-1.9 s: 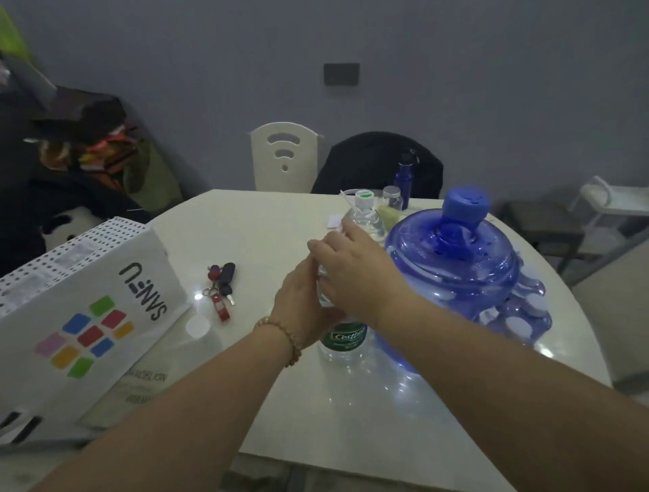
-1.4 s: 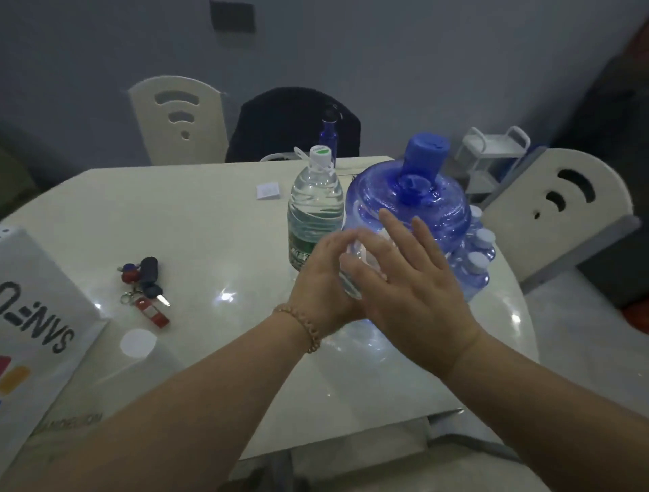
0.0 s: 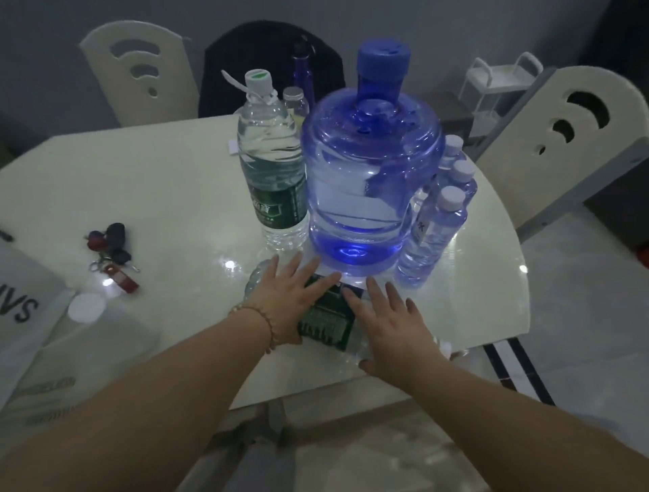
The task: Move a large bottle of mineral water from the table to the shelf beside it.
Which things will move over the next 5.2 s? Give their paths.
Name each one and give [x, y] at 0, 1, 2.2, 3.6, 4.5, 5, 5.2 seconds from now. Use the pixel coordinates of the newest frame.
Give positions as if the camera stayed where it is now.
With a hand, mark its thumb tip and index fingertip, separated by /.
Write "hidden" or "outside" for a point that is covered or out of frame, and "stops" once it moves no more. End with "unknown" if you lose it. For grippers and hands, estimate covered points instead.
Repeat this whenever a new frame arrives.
large clear water bottle with green label: [330, 317] [452, 328] outside [627, 47] [560, 28] [532, 47] [530, 53]
left hand: [307, 337]/[338, 266] [419, 352]/[454, 283] outside [603, 63]/[625, 33] [538, 43]/[557, 25] [512, 60]/[537, 50] [509, 65]/[535, 58]
right hand: [356, 361]/[348, 285] [491, 387]/[477, 288] outside [636, 68]/[642, 26] [565, 47]/[567, 18] [530, 61]/[544, 42] [525, 65]/[541, 48]

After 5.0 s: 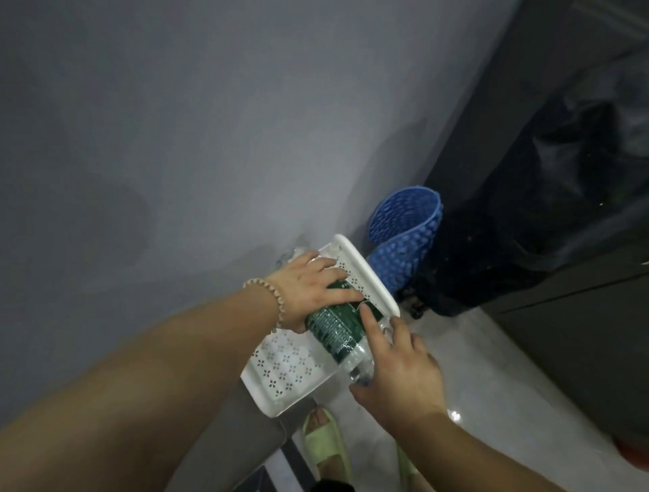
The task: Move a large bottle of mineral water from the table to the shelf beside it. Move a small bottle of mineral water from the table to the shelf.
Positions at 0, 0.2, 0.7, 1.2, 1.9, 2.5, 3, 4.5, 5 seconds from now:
large clear water bottle with green label: [343, 327] [344, 323] [349, 311] [356, 306] [337, 312] stops
left hand: [307, 328]/[362, 291] [309, 317]/[365, 291] [315, 295]/[361, 282] [320, 301]/[361, 263] outside unknown
right hand: [350, 381]/[369, 303] [343, 373]/[370, 304] [348, 371]/[367, 306] [354, 359]/[373, 297] outside/[347, 464] unknown

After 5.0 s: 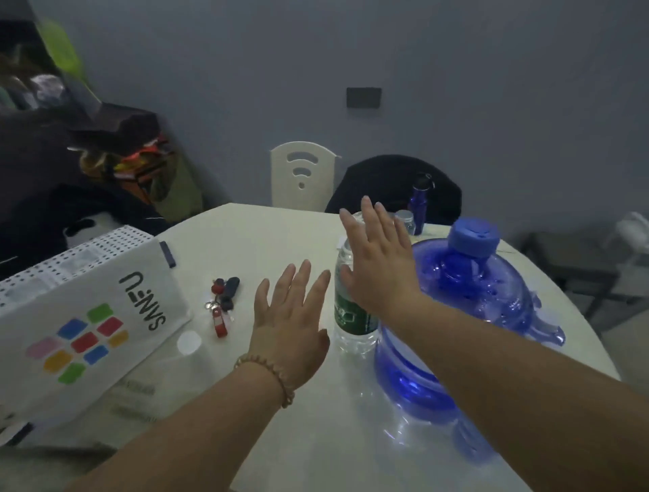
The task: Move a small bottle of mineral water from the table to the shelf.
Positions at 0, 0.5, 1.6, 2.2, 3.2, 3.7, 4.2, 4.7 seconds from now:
large clear water bottle with green label: [354, 296] [346, 300] [370, 409] [371, 436] outside outside outside outside
left hand: [329, 316]/[325, 264] [360, 297]/[353, 243] [414, 482]/[440, 453] [342, 445]/[397, 403] outside unknown
right hand: [337, 257]/[344, 206] [341, 274]/[332, 237] outside/[455, 456] outside/[405, 423] outside unknown

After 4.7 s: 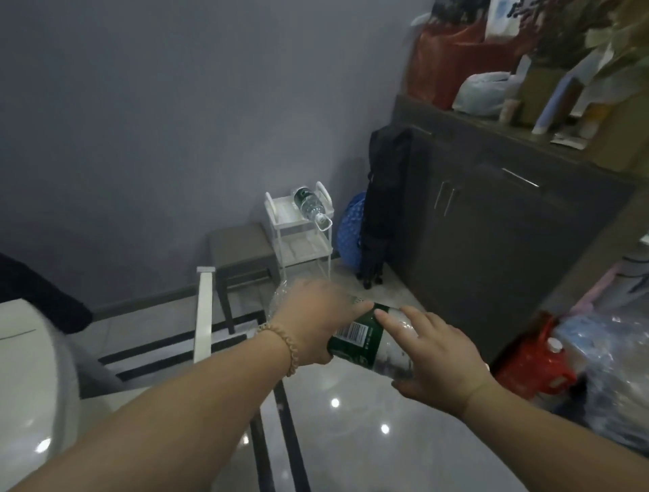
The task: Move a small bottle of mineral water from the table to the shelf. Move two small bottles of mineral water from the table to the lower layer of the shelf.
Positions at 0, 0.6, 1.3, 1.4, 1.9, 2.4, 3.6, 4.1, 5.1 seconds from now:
large clear water bottle with green label: [361, 336] [293, 225] [292, 190] [290, 189] [287, 197] stops
left hand: [340, 351]/[372, 297] [285, 234]/[297, 197] [283, 193]/[299, 173] [280, 191]/[299, 174] [276, 198]/[300, 189] [284, 198]/[302, 194] [304, 182]/[304, 159] [282, 180]/[274, 150] unknown
right hand: [395, 389]/[379, 313] [314, 240]/[302, 202] [299, 198]/[301, 169] [295, 197]/[301, 170] [282, 200]/[296, 182] [284, 205]/[297, 188] [308, 184]/[310, 160] [290, 182]/[285, 149] outside

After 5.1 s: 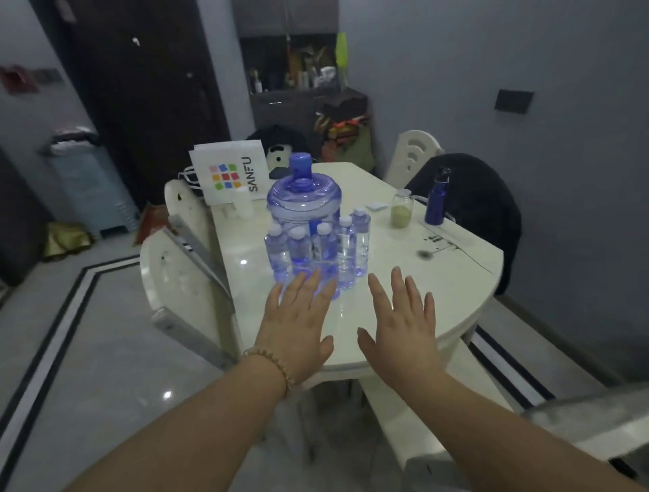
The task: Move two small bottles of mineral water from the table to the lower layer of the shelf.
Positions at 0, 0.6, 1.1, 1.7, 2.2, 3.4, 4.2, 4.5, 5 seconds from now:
small bluish water bottle with white cap: [279, 256] [279, 256] [274, 253] [260, 274] [272, 299] [301, 307] outside outside outside
small bluish water bottle with white cap: [301, 256] [301, 256] [292, 262] [290, 295] [303, 318] [328, 332] hidden hidden outside
left hand: [336, 327]/[333, 271] [283, 255]/[286, 220] [276, 244]/[291, 227] [250, 296]/[267, 278] [245, 344]/[255, 331] [273, 355]/[294, 320] unknown
right hand: [358, 325]/[374, 271] [289, 263]/[295, 228] [289, 254]/[293, 227] [272, 313]/[275, 289] [266, 362]/[277, 339] [275, 360]/[300, 327] unknown

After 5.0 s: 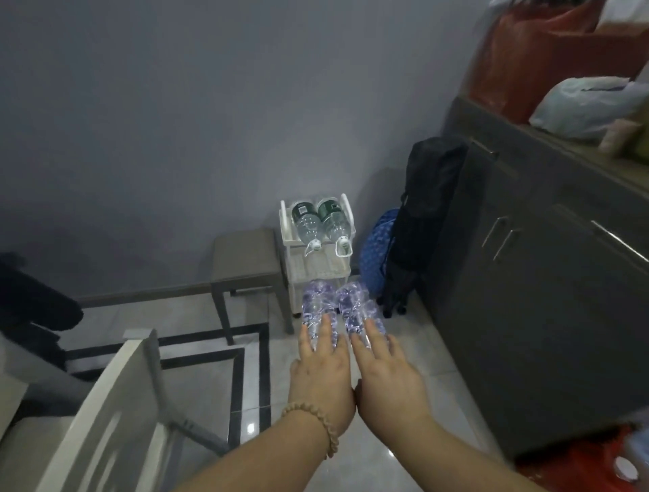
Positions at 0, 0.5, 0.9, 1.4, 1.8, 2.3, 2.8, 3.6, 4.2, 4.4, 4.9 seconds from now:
small bluish water bottle with white cap: [319, 314] [318, 272] [320, 278] [324, 261] [323, 261] [325, 261] [324, 257] [322, 260] stops
small bluish water bottle with white cap: [358, 313] [341, 265] [336, 275] [338, 261] stops
left hand: [356, 377]/[342, 320] [341, 307]/[327, 275] [335, 301]/[329, 281] [334, 281]/[330, 265] [332, 286]/[331, 265] [329, 279]/[332, 267] [332, 274]/[329, 257] [333, 282]/[330, 263] [311, 275]/[307, 249] [296, 249]/[290, 214] [181, 288]/[137, 238]
right hand: [352, 379]/[351, 325] [353, 324]/[342, 293] [337, 303]/[334, 284] [335, 281]/[335, 269] [334, 279]/[332, 265] [335, 280]/[334, 271] [338, 275]/[334, 261] [335, 283]/[335, 264] [314, 276]/[311, 243] [311, 242]/[304, 207] [209, 295]/[189, 239]

